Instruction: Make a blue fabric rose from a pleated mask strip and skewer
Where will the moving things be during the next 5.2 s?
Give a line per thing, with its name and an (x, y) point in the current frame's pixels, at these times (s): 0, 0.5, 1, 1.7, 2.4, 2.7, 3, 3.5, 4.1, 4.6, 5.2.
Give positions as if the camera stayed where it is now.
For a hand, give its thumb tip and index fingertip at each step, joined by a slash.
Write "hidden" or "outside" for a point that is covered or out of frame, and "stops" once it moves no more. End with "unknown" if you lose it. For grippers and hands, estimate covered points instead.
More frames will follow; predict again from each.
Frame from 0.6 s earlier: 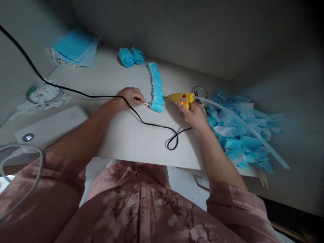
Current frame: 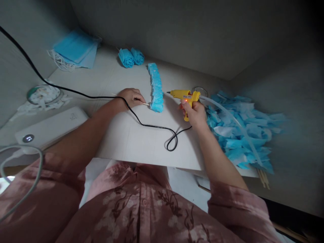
yellow hot glue gun: (186, 97) (186, 96) (187, 95) (181, 81) (183, 89) (183, 88) (183, 88) (187, 85) (178, 86) (178, 89) (187, 86)
long translucent glue stick: (238, 122) (235, 121) (234, 121) (245, 112) (225, 112) (225, 112) (225, 115) (181, 138) (176, 141) (198, 163) (226, 146)
left hand: (143, 102)/(144, 104) (143, 100)/(145, 103) (141, 100)/(146, 100) (140, 97)/(142, 98) (141, 97)/(143, 99) (140, 96)/(143, 98) (140, 97)/(143, 94) (133, 104)/(138, 94) (185, 117)/(185, 126) (186, 106)/(196, 113) (208, 119)/(209, 125)
right hand: (180, 98)/(180, 109) (181, 98)/(180, 109) (182, 99)/(179, 109) (175, 89)/(176, 90) (179, 89)/(174, 95) (180, 89)/(174, 94) (178, 92)/(174, 96) (185, 93)/(190, 80) (178, 97)/(180, 82) (178, 97)/(176, 87) (183, 91)/(182, 92)

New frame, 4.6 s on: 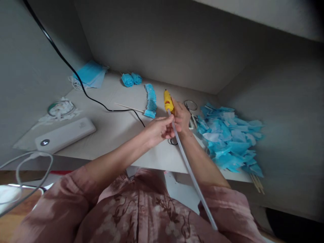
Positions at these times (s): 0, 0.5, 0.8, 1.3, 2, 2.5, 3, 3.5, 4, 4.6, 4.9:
yellow hot glue gun: (169, 102) (176, 100) (187, 96) (180, 100) (171, 104) (170, 103) (170, 103) (168, 104) (169, 105) (170, 103) (171, 102)
long translucent glue stick: (188, 165) (212, 149) (248, 123) (215, 108) (233, 136) (211, 116) (211, 115) (211, 119) (216, 123) stops
left hand: (173, 115)/(182, 120) (189, 123)/(192, 129) (145, 131)/(146, 139) (129, 115)/(137, 110) (132, 110)/(137, 99) (135, 110)/(137, 110) (135, 110)/(137, 112) (136, 112)/(138, 113) stops
right hand: (169, 109)/(167, 101) (172, 104)/(172, 105) (181, 99)/(179, 105) (177, 101)/(173, 106) (167, 109)/(169, 112) (166, 106)/(166, 112) (166, 106)/(166, 113) (164, 107)/(164, 113) (164, 108)/(165, 114) (166, 107)/(165, 113) (166, 106)/(166, 113)

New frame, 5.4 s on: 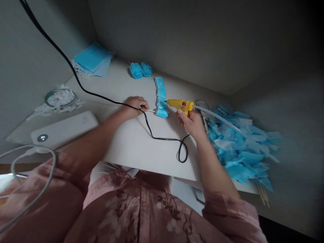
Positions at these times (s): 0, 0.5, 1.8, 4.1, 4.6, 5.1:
yellow hot glue gun: (182, 105) (182, 104) (182, 105) (186, 102) (189, 101) (186, 103)
long translucent glue stick: (236, 129) (236, 133) (234, 136) (240, 144) (230, 144) (244, 147)
right hand: (177, 108)/(176, 116) (177, 109)/(177, 116) (178, 108)/(177, 113) (182, 107)/(180, 109) (181, 106)/(179, 107) (180, 108)/(181, 111)

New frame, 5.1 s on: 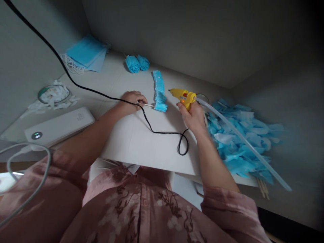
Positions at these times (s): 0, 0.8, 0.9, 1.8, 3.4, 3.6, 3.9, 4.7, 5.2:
yellow hot glue gun: (185, 97) (185, 97) (184, 97) (181, 98) (184, 95) (187, 94) (193, 91) (183, 97) (181, 99)
long translucent glue stick: (245, 140) (229, 138) (229, 139) (223, 144) (228, 138) (229, 130) (230, 118) (232, 111) (227, 113)

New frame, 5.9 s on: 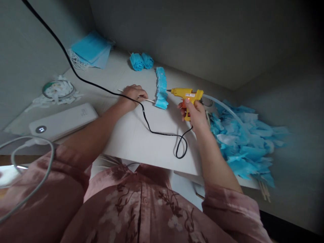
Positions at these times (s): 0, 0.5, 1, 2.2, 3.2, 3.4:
yellow hot glue gun: (189, 95) (184, 97) (181, 97) (181, 98) (184, 98) (186, 95)
long translucent glue stick: (235, 115) (232, 119) (227, 120) (230, 120) (240, 124) (233, 117)
right hand: (185, 96)/(183, 102) (180, 98)/(179, 106) (176, 98)/(175, 108) (175, 99)/(177, 107) (178, 100)/(181, 108) (182, 96)/(181, 105)

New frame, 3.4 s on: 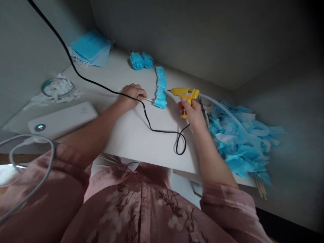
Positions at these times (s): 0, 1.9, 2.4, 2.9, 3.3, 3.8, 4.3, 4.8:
yellow hot glue gun: (186, 95) (180, 94) (181, 94) (189, 91) (191, 91) stops
long translucent glue stick: (232, 116) (229, 119) (231, 117) (242, 122) (235, 120) stops
right hand: (182, 95)/(181, 104) (174, 94)/(177, 102) (175, 95)/(178, 104) (184, 94)/(183, 101) (187, 90)/(185, 98) stops

